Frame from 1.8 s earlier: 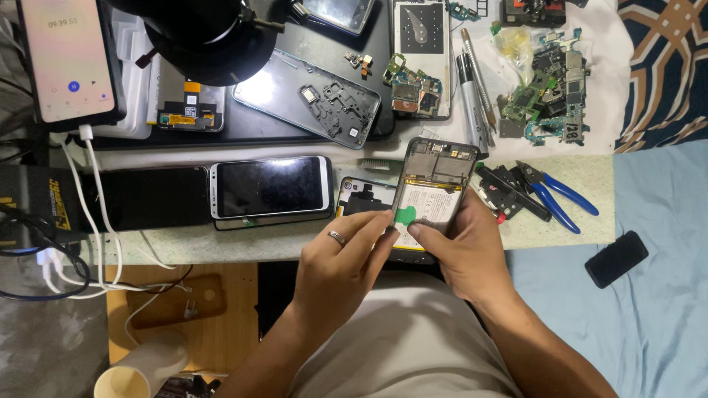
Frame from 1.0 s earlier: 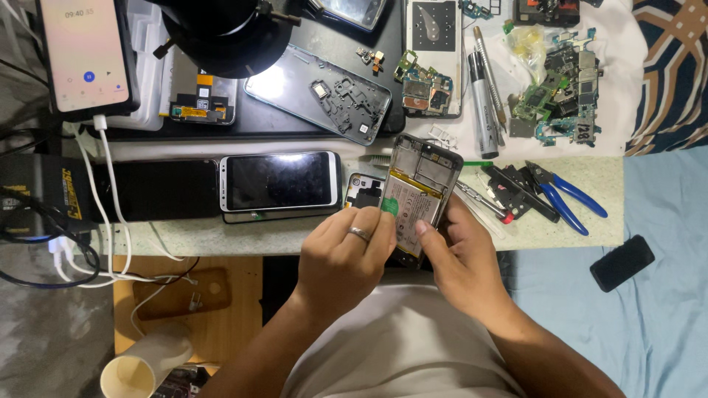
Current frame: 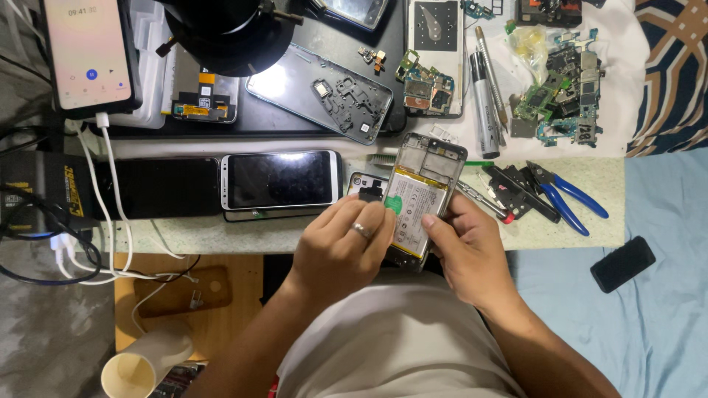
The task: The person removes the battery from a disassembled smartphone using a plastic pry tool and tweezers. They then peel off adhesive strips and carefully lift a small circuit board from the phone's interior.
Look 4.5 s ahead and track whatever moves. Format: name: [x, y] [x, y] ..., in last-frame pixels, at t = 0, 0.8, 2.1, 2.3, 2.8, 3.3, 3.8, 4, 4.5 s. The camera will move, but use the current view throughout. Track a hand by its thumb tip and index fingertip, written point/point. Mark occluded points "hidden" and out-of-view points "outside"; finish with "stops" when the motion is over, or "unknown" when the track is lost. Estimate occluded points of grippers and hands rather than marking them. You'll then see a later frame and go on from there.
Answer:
silver battery with yellow edges: [415, 213] [420, 213] [415, 218] [419, 218] [421, 219] [416, 224] [416, 219] [430, 220] [422, 220]
left hand: [386, 220]/[386, 209] [395, 228]/[393, 207] [370, 210]/[366, 205] [402, 233]/[389, 211] [390, 221]/[382, 215] [386, 226]/[380, 221] [368, 215]/[375, 211] [382, 224]/[386, 219] [392, 221]/[394, 192]

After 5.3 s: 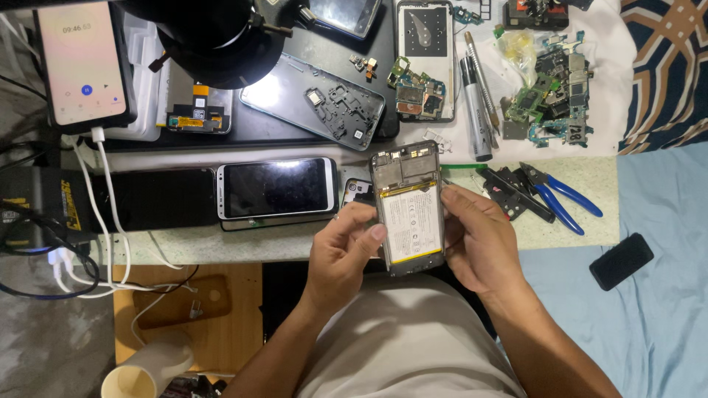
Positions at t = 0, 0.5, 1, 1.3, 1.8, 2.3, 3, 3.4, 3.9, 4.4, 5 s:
opened smartphone frame: [409, 208] [403, 199] [392, 207] [379, 213] [354, 196] [360, 192] [367, 188] [372, 189] [380, 185] [369, 180] [382, 177]
silver battery with yellow edges: [412, 223] [406, 214] [394, 219] [380, 227] [357, 209] [363, 205] [369, 200] [373, 201] [381, 200] [372, 188] [384, 189]
thin metal pry tool: hidden hidden hidden [471, 205] [471, 205] [462, 196] [507, 216] [470, 241] [463, 268] [451, 285] [480, 253]
left hand: [378, 233]/[388, 223] [367, 215]/[377, 204] [357, 211]/[394, 177] [346, 211]/[392, 175] [319, 200]/[363, 165] [328, 188]/[370, 160] [336, 187]/[378, 158] [337, 187]/[385, 159] [346, 185]/[391, 156] [336, 178]/[384, 150] [345, 174]/[400, 154]
right hand: [451, 192]/[427, 192] [447, 183]/[431, 188] [433, 185]/[423, 195] [418, 203]/[404, 205] [481, 212]/[485, 204] [476, 213]/[478, 197] [486, 221]/[490, 211] [447, 246]/[446, 234] [432, 256]/[430, 248] [424, 260]/[431, 258] [446, 251]/[441, 243]

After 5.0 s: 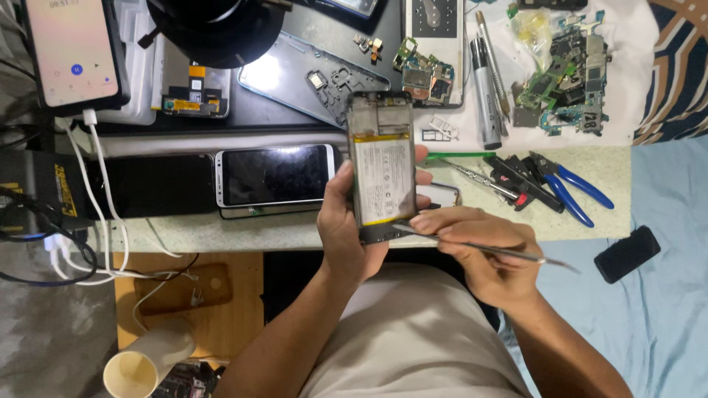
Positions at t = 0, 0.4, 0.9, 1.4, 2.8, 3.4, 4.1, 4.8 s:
opened smartphone frame: [383, 167] [392, 173] [379, 170] [373, 167] [342, 164] [353, 181] [369, 185] [365, 197]
silver battery with yellow edges: [385, 179] [393, 187] [382, 175] [378, 172] [348, 178] [357, 193] [370, 197] [380, 208]
thin metal pry tool: [485, 248] [465, 267] [447, 283] [450, 279] [500, 188] [473, 186] stops
left hand: [345, 163]/[402, 143] [361, 173]/[407, 155] [347, 167]/[394, 143] [342, 156]/[403, 136] [311, 174]/[347, 138] [316, 179]/[365, 152] [339, 185]/[380, 172] [354, 207]/[391, 190]
right hand: [449, 244]/[444, 236] [424, 249]/[427, 241] [414, 243]/[423, 241] [414, 243]/[422, 239] [496, 217]/[496, 201] [483, 206]/[488, 189] [379, 240]/[386, 192] [405, 228]/[396, 194]

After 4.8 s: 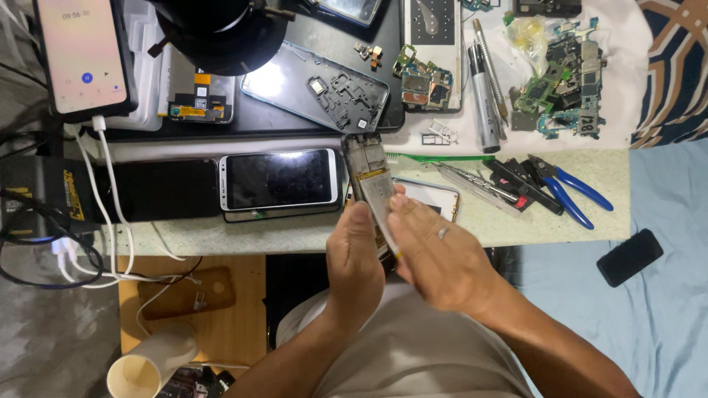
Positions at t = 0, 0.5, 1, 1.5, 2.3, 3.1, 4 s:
opened smartphone frame: [368, 199] [364, 204] [379, 209] [398, 209] [386, 216] stops
silver battery with yellow edges: [383, 210] [472, 174] [471, 171] [469, 174] [440, 164] [419, 190] [411, 196]
left hand: [358, 208]/[394, 193] [328, 206]/[370, 189] [367, 211]/[359, 187] [390, 210]/[374, 186] [414, 178]/[392, 169] [388, 181]/[407, 165] [378, 186]/[396, 180]
right hand: [408, 230]/[399, 197] [513, 181]/[491, 167] [484, 175]/[487, 160] [491, 171]/[476, 165] [440, 178]/[454, 153] [449, 210]/[428, 194] [421, 232]/[417, 213]

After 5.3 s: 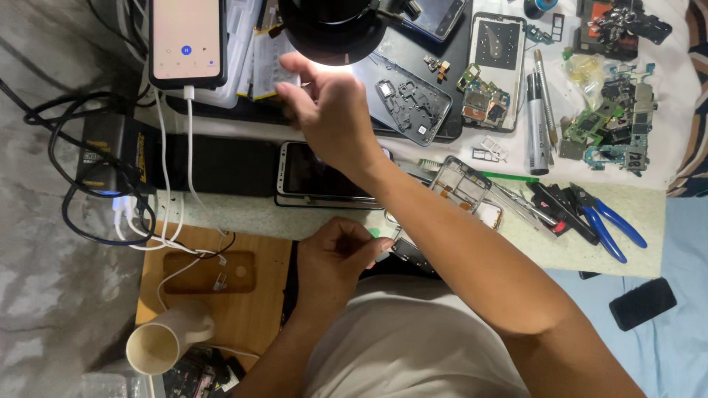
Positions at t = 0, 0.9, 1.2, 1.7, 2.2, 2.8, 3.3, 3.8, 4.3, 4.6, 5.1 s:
opened smartphone frame: [445, 208] [445, 208] [443, 209] [469, 209] [467, 208] [467, 207] [469, 214] [472, 211] [471, 215] [476, 213] [483, 199]
silver battery with yellow edges: [271, 66] [291, 77] stops
green adhesive pull tab: [374, 233] [426, 237] [444, 239] [508, 215] [568, 193] [573, 192] [578, 198] [575, 196] [572, 195] [571, 192] hidden
left hand: [385, 243]/[369, 244] [376, 239]/[378, 229] [416, 248]/[415, 237] [412, 232]/[412, 223] [408, 235]/[405, 222] [413, 233]/[411, 220] [408, 235]/[410, 216] [413, 230]/[412, 213] [405, 231]/[400, 210] [404, 231]/[398, 211] [432, 249]/[421, 208]
right hand: [280, 86]/[282, 62] [397, 238]/[389, 219] [461, 240]/[456, 229] [584, 194]/[585, 189] [588, 195]/[590, 188] [601, 203]/[597, 192] [596, 204]/[594, 192] [602, 207]/[585, 194] [587, 195]/[587, 191] [582, 195]/[592, 188] [588, 206]/[588, 196]

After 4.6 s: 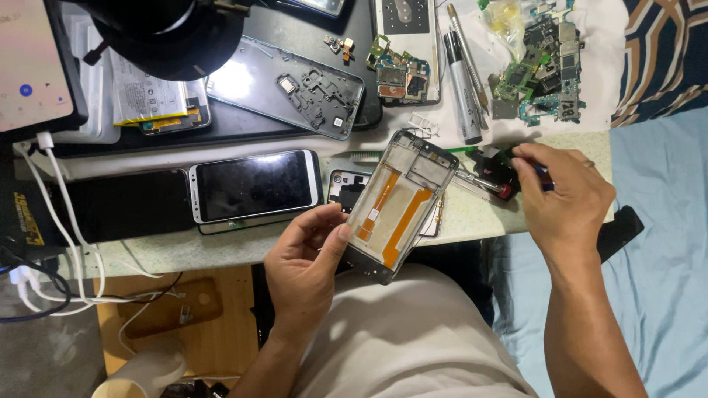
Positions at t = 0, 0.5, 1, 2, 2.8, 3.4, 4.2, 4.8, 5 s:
opened smartphone frame: [398, 206] [402, 190] [368, 213] [380, 225] stops
red-capped precision screwdriver: [477, 181] [477, 181] [477, 181] [466, 177] [487, 187] [459, 196] [431, 191] [434, 178] [428, 192]
left hand: [342, 231]/[335, 208] [374, 244]/[356, 202] [356, 267]/[354, 214] [381, 258]/[384, 212] [390, 253]/[385, 209] stops
right hand: [519, 157]/[526, 149] [523, 169]/[522, 159] [431, 222]/[414, 192] [483, 193]/[489, 179] [495, 190]/[513, 174] [447, 202]/[468, 184] [421, 199]/[437, 187] [429, 193]/[459, 184] [426, 202]/[440, 196]

